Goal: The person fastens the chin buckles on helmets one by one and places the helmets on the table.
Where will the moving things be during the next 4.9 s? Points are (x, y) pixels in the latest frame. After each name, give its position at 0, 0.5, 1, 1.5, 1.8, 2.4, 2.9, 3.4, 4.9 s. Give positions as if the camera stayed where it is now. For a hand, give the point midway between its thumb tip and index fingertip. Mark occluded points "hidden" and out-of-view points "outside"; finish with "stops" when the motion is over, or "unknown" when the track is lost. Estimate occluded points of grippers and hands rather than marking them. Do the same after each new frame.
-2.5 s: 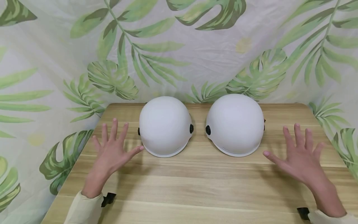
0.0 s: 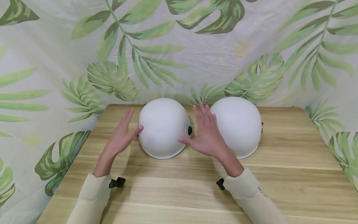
white helmet: (164, 128) (164, 128) (164, 128) (163, 128) (163, 128) (162, 127) (157, 125) (157, 125) (157, 119)
left hand: (132, 117) (131, 116) (131, 117) (135, 121) (136, 121) (135, 118) (130, 115) (130, 115) (128, 106)

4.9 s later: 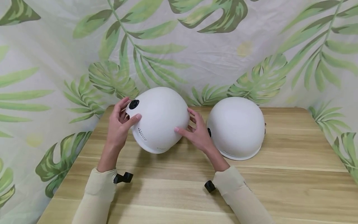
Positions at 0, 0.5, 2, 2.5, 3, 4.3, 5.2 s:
white helmet: (158, 119) (157, 119) (161, 122) (164, 122) (165, 123) (164, 123) (166, 126)
left hand: (129, 106) (130, 102) (153, 111) (158, 114) (157, 116) (135, 112) (135, 113)
right hand: (175, 118) (174, 121) (174, 120) (174, 117) (175, 116) (186, 117) (188, 120)

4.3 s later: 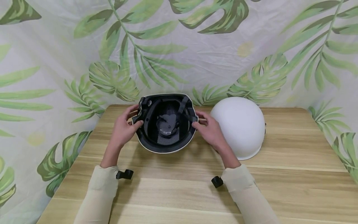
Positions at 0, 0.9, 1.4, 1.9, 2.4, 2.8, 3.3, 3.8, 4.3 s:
white helmet: (165, 123) (166, 126) (165, 126) (165, 127) (168, 128) (174, 132) (176, 131) stops
left hand: (136, 112) (136, 113) (129, 111) (127, 112) (130, 115) (134, 115) (132, 111) stops
right hand: (187, 117) (189, 120) (186, 114) (156, 111) (155, 115) (159, 119) (162, 121) (160, 124) (160, 126)

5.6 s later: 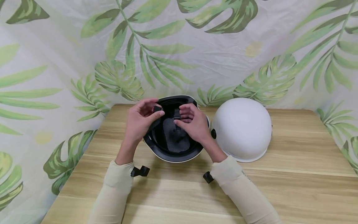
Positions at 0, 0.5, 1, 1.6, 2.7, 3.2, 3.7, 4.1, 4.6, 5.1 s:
left hand: (155, 107) (159, 111) (164, 112) (167, 111) (168, 115) (170, 116) (169, 117) (170, 116) (170, 117) (173, 118)
right hand: (171, 115) (174, 108) (183, 111) (186, 118) (181, 116) (181, 117) stops

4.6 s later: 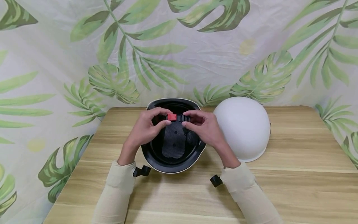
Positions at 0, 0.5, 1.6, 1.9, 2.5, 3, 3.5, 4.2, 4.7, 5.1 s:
white helmet: (173, 135) (173, 135) (174, 136) (174, 135) (173, 135) (172, 128) (173, 131) (170, 131) (168, 131) (165, 130)
left hand: (165, 119) (168, 120) (169, 124) (168, 125) (166, 126) (147, 117) (143, 120) (139, 125) (136, 123) (134, 120)
right hand: (176, 119) (175, 121) (176, 125) (175, 126) (175, 124) (183, 122) (186, 125) stops

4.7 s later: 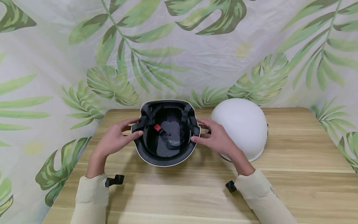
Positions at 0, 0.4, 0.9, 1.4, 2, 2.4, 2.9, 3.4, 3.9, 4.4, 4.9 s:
left hand: (135, 125) (133, 122) (131, 120) (133, 120) (131, 120) (133, 120) (135, 119) (138, 121) (144, 122) (138, 120) (138, 119)
right hand: (186, 129) (185, 129) (187, 130) (186, 133) (187, 134) (186, 135) (186, 135) (183, 139) (182, 141) (182, 142) (181, 131)

